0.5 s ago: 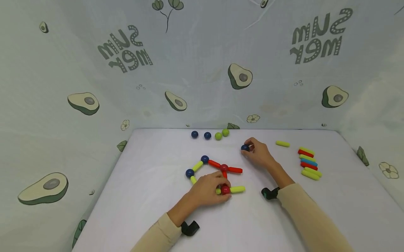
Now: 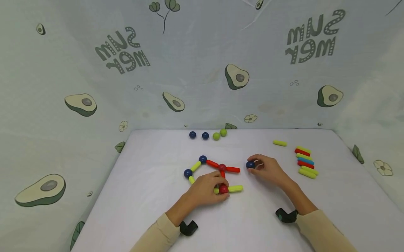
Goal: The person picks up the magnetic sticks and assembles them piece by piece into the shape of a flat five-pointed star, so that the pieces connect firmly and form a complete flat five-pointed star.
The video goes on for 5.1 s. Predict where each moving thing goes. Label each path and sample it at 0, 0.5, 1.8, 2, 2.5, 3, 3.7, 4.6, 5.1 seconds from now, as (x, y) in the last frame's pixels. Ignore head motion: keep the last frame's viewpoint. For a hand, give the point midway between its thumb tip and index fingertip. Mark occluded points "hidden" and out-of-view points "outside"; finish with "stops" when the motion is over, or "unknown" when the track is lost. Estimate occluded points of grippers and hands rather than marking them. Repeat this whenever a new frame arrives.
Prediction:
yellow-green magnetic stick: (235, 188) (236, 189) (233, 184) (233, 184) (233, 185) (227, 192) (215, 199) (212, 198) (212, 198)
red magnetic stick: (233, 169) (233, 170) (233, 173) (233, 173) (232, 173) (231, 182) (223, 192) stops
dark blue magnetic ball: (251, 165) (245, 171) (243, 179) (242, 180) (243, 181) (239, 192) (223, 205) (218, 205) (217, 205)
yellow-green magnetic stick: (307, 174) (307, 174) (307, 174) (307, 174) (307, 174) (307, 175) (306, 178) (258, 176) (239, 181)
left hand: (236, 193) (236, 193) (238, 189) (238, 188) (231, 181) (229, 183) stops
right hand: (256, 166) (251, 172) (250, 180) (250, 181) (262, 170) (303, 172) (315, 181) (266, 178) (247, 183)

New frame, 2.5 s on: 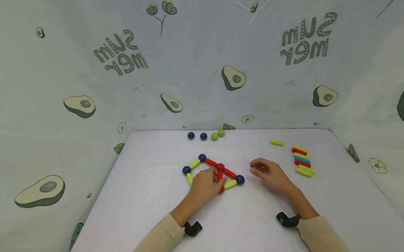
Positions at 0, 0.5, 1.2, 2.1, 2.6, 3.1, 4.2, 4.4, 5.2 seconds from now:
yellow-green magnetic stick: (230, 184) (225, 192) (213, 198) (210, 197) (210, 197) (210, 197) (211, 198) stops
red magnetic stick: (230, 173) (229, 181) (221, 191) (219, 191) (219, 192) (218, 192) (220, 192) stops
dark blue magnetic ball: (240, 180) (237, 191) (221, 204) (216, 204) (215, 204) (215, 204) (216, 205) (217, 205) (219, 207)
yellow-green magnetic stick: (304, 173) (303, 174) (303, 176) (255, 175) (237, 180) stops
yellow-green magnetic stick: (307, 169) (307, 169) (307, 169) (307, 169) (307, 169) (307, 169) (306, 170) (306, 171) (263, 167)
left hand: (229, 181) (227, 183) (223, 185) stops
right hand: (259, 169) (299, 171) (311, 179) (263, 177) (244, 182) (242, 183) (317, 172) (316, 174) (271, 169)

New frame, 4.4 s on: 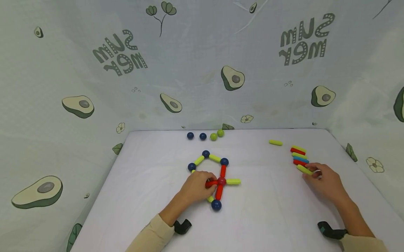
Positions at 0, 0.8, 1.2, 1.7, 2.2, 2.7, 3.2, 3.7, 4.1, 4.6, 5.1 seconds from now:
dark blue magnetic ball: (217, 205) (219, 207) (222, 208) (223, 207) stops
yellow-green magnetic stick: (305, 170) (263, 167) (241, 166) (233, 164) (229, 160) (230, 157) (231, 159) stops
green magnetic ball: (220, 133) (220, 133) (220, 133) (220, 133) (220, 133) (220, 133) (227, 138) (244, 154) (244, 162) (240, 163) (241, 164)
left hand: (224, 185) (224, 187) (225, 188) (226, 186) (232, 179) (233, 178) (233, 179) (233, 179) (233, 179) (234, 180) (241, 179)
right hand: (315, 173) (271, 169) (249, 166) (239, 166) (235, 153) (229, 133) (233, 139) (252, 154) (252, 163) (248, 164) (249, 165)

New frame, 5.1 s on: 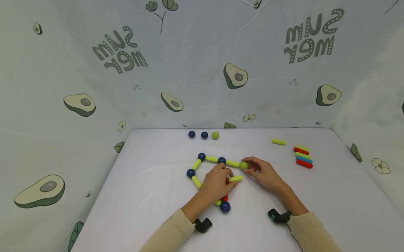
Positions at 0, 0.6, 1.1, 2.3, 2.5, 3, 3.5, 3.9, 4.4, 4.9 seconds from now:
yellow-green magnetic stick: (217, 202) (217, 202) (217, 202) (193, 182) (189, 179) (188, 178) (188, 178) (188, 176) (187, 179) (186, 182)
dark blue magnetic ball: (225, 207) (224, 207) (224, 207) hidden hidden (182, 188) (181, 187) (181, 185) (180, 189) (180, 191)
yellow-green magnetic stick: (235, 179) (234, 176) (234, 176) (220, 194) (220, 194) (217, 199) stops
yellow-green magnetic stick: (233, 164) (233, 165) (232, 167) (230, 189) (230, 189) (226, 193) stops
green magnetic ball: (243, 166) (243, 169) (242, 172) (230, 201) (230, 202) (224, 206) (222, 207) (219, 207) (221, 208) (224, 209)
red magnetic stick: (304, 165) (304, 165) (304, 165) (302, 167) (293, 168) (263, 173) (245, 180) (240, 183) stops
left hand: (242, 182) (241, 180) (237, 177) (226, 182) (229, 183) (227, 185) (229, 186) stops
right hand: (251, 167) (251, 170) (256, 169) (313, 170) (303, 171) (273, 175) (253, 182) (248, 186) (270, 172) (313, 164)

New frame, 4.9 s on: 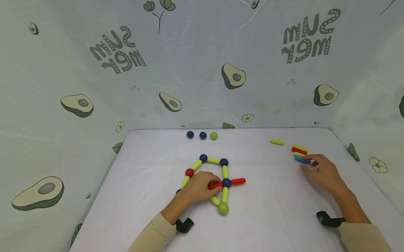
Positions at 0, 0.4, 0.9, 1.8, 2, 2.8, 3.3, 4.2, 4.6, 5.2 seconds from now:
light blue magnetic stick: (302, 160) (301, 164) (270, 161) (235, 164) stops
green magnetic ball: (213, 135) (213, 135) (213, 135) (213, 135) (213, 135) (213, 135) (217, 137) (245, 157) (247, 164) (245, 165)
right hand: (311, 164) (310, 166) (278, 163) (242, 166) (241, 164) (225, 137) (224, 138) (252, 158) (255, 165) (253, 166)

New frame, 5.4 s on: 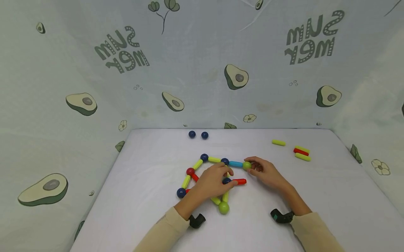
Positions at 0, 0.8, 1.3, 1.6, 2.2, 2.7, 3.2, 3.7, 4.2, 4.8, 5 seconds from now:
yellow-green magnetic stick: (186, 182) (186, 182) (187, 182) (187, 182) (187, 168) (195, 158) (195, 158) (195, 157) (196, 157) (193, 160) (192, 161)
red magnetic stick: (188, 190) (193, 190) (193, 190) (193, 191) (188, 177) (190, 166) (190, 166) (190, 165) (190, 164) (188, 169) (188, 170)
dark blue magnetic ball: (181, 193) (181, 193) (181, 192) (182, 193) (178, 173) (185, 159) (185, 159) (185, 158) (185, 157) (183, 162) (182, 163)
yellow-green magnetic stick: (216, 201) (218, 202) (217, 202) (218, 201) hidden hidden (191, 182) (190, 182) (190, 181) (190, 184) (191, 184)
yellow-green magnetic stick: (226, 196) (226, 197) (226, 197) (226, 197) (210, 202) hidden hidden hidden hidden hidden hidden
green magnetic ball: (224, 208) (224, 208) (224, 208) (223, 208) (203, 208) (193, 200) (184, 192) (182, 191) (182, 191) hidden hidden
red magnetic stick: (239, 182) (237, 176) (237, 176) (237, 177) (233, 190) (223, 199) stops
light blue magnetic stick: (236, 164) (236, 166) (235, 166) (235, 167) (238, 180) (233, 194) (231, 194) (229, 195) (229, 195) stops
green magnetic ball: (247, 166) (247, 169) (246, 172) (246, 172) (246, 191) (233, 208) (232, 208) (229, 209) (229, 209) (233, 210) (234, 210)
yellow-green magnetic stick: (303, 157) (303, 157) (303, 157) (303, 157) (303, 157) (302, 158) (283, 162) (255, 172) (242, 181) stops
left hand: (242, 182) (245, 181) (245, 180) (239, 177) (234, 188) (229, 193) (233, 188) stops
right hand: (254, 167) (255, 171) (254, 172) (258, 168) (309, 158) (315, 161) (294, 165) (266, 174) (253, 182) (268, 167) (288, 157)

